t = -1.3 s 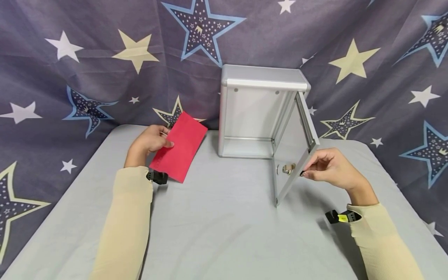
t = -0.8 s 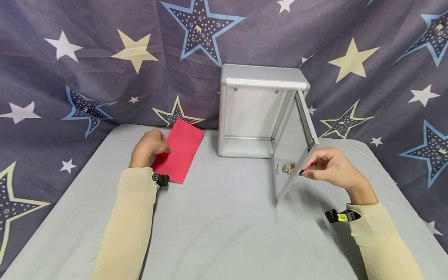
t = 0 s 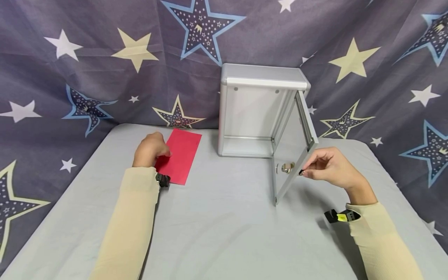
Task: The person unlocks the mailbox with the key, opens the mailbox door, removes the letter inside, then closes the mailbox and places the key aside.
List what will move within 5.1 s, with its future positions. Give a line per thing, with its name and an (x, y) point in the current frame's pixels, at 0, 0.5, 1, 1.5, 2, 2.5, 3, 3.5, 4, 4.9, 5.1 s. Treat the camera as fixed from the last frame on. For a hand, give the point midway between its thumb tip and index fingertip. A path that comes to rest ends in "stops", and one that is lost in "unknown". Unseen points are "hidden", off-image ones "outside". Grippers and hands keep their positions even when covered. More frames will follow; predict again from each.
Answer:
silver-framed mailbox door: (293, 147) (293, 146) (293, 146) (292, 146) (291, 146) (290, 146) (286, 146) (283, 146) (278, 144) (267, 139) (266, 138)
small black-headed key: (302, 172) (300, 172) (300, 172) (298, 171) (297, 171) (296, 170) (291, 169) (287, 168) (278, 165) (261, 157) (256, 156)
left hand: (161, 152) (162, 150) (165, 145) (185, 134) (202, 124) (211, 124) stops
right hand: (299, 172) (298, 172) (298, 172) (296, 172) (295, 172) (295, 171) (290, 170) (286, 170) (276, 167) (259, 161) (254, 159)

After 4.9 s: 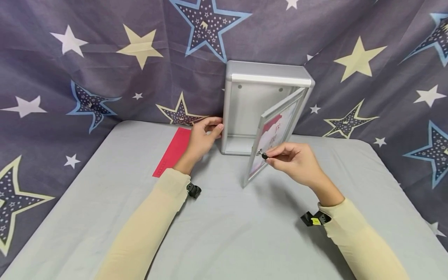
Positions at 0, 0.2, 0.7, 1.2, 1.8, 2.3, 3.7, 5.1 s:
silver-framed mailbox door: (272, 138) (270, 136) (266, 132) (264, 129) (263, 126) (263, 124) (263, 120) (263, 119)
small black-headed key: (265, 156) (260, 154) (252, 146) (248, 141) (243, 136) (241, 131) (240, 125) (238, 125)
right hand: (263, 160) (257, 157) (247, 151) (242, 146) (239, 141) (236, 136) (233, 130) (232, 129)

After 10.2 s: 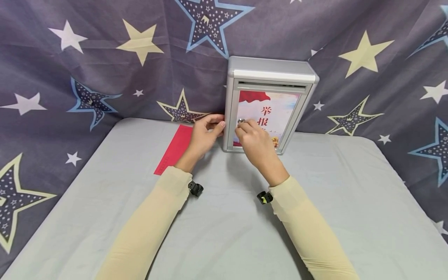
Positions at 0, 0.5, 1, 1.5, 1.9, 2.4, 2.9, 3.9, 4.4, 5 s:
small black-headed key: (239, 122) (239, 122) (239, 122) (240, 122) (239, 122) (239, 122) (239, 123) (240, 124) (245, 130) (250, 137)
right hand: (233, 130) (233, 131) (233, 130) (233, 129) (233, 130) (233, 130) (233, 131) (236, 129) (240, 129) (246, 135)

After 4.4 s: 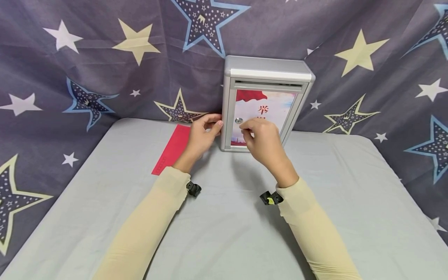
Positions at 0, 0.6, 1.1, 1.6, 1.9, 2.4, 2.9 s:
small black-headed key: (242, 129) (247, 136) (247, 142) (246, 152) (244, 158) (241, 162) (240, 163)
right hand: (237, 128) (243, 134) (243, 140) (241, 150) (239, 154) (237, 158) (237, 159)

